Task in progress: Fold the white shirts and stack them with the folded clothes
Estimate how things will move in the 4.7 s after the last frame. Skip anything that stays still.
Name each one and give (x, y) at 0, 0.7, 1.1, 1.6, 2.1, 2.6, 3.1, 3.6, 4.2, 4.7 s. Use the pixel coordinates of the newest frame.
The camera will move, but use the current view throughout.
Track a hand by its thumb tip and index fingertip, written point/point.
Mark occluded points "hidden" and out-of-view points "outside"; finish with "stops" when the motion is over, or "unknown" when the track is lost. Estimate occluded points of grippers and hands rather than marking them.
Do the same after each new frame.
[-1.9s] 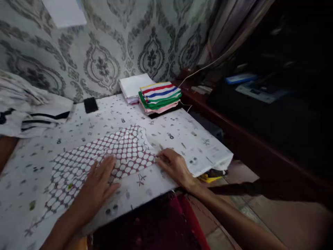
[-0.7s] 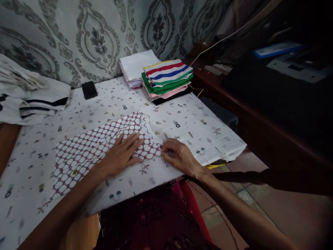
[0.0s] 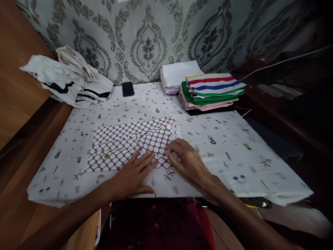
white shirt with red lattice pattern: (133, 144) (137, 143) (140, 145) (141, 148) (140, 145) (149, 143) (151, 142) (151, 142) (151, 142) (149, 145)
left hand: (155, 192)/(160, 162) (106, 180)/(111, 172) (93, 159)/(95, 161) (95, 127)/(94, 125) (97, 127)/(94, 126) (136, 117)/(134, 118) (134, 123)/(137, 123) (136, 123)/(139, 121) (136, 120)/(137, 118) (137, 138)/(139, 128)
right hand: (169, 151)/(166, 151) (143, 153)/(139, 142) (144, 153)/(140, 141) (85, 183)/(87, 173) (94, 166)/(91, 165) (132, 168)/(139, 166) (134, 156)/(142, 161) (138, 163)/(143, 161) (145, 153)/(145, 148) (138, 122)/(136, 119)

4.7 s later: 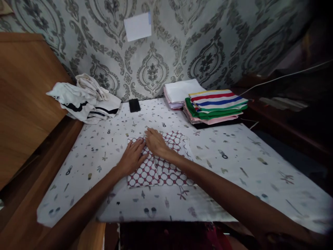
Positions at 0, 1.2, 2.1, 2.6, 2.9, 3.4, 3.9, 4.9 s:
white shirt with red lattice pattern: (159, 161) (158, 164) (159, 162) (160, 161) (164, 161) (180, 160) (184, 159) (176, 164)
left hand: (147, 155)/(147, 144) (142, 152)/(142, 141) (152, 198)/(162, 183) (133, 153)/(128, 151) (150, 148)/(144, 143) (184, 153)/(183, 141) (194, 156)/(190, 141) (167, 129)/(166, 133)
right hand: (146, 138)/(143, 135) (144, 149)/(142, 140) (150, 148)/(146, 142) (141, 154)/(138, 143) (158, 138)/(149, 134) (195, 134)/(172, 132) unknown

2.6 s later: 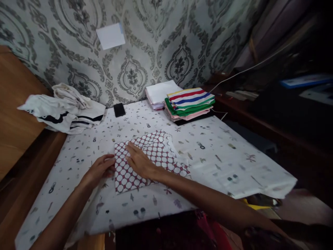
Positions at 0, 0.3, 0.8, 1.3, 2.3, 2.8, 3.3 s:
white shirt with red lattice pattern: (146, 161) (149, 160) (165, 156) (169, 156) (163, 160) (161, 159) (164, 158)
left hand: (118, 158)/(115, 156) (132, 149)/(128, 146) (165, 150)/(164, 139) (174, 151)/(170, 138) (150, 129)/(150, 133) (161, 160)/(157, 144) (157, 172)/(145, 153)
right hand: (126, 157)/(123, 147) (141, 139)/(133, 137) (173, 131)/(155, 132) unknown

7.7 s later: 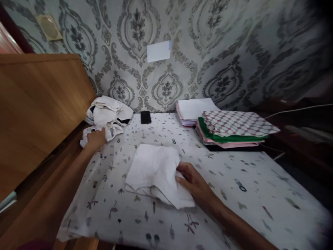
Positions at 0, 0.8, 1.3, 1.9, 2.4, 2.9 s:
white FILA T-shirt: (156, 174) (183, 167) hidden (150, 157) (162, 163) hidden
left hand: (105, 138)/(105, 130) (123, 147)/(128, 140) unknown
right hand: (175, 176)/(176, 167) (230, 117)/(235, 109) unknown

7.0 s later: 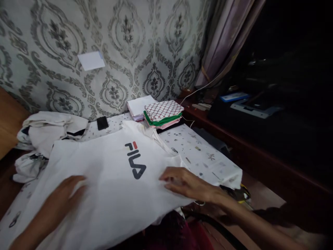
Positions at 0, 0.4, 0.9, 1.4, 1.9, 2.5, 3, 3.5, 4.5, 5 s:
white FILA T-shirt: (107, 187) (114, 179) (120, 169) (120, 166) (123, 176) (117, 178) (120, 178) (118, 174) (113, 180) (113, 180)
right hand: (169, 191)/(162, 187) (171, 177)/(164, 169) (143, 143)/(140, 144) (143, 139)/(142, 134) (143, 139)/(143, 134) (142, 140)/(140, 136) (133, 127)/(133, 121) (135, 118)/(135, 118) (153, 149)/(152, 142) (180, 189)/(187, 193)

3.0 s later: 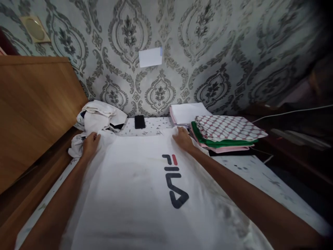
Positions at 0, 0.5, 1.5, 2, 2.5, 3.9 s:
white FILA T-shirt: (148, 191) (148, 186) (142, 192) (143, 193) (139, 197) (141, 187)
left hand: (100, 135)/(99, 139) (90, 133)/(92, 135) (76, 168)/(71, 165) (54, 210)/(49, 212) (41, 218)/(41, 221) (108, 154)/(111, 148)
right hand: (174, 137)/(176, 129) (179, 127)/(178, 127) (204, 179)/(202, 167) outside outside (174, 140)/(172, 138)

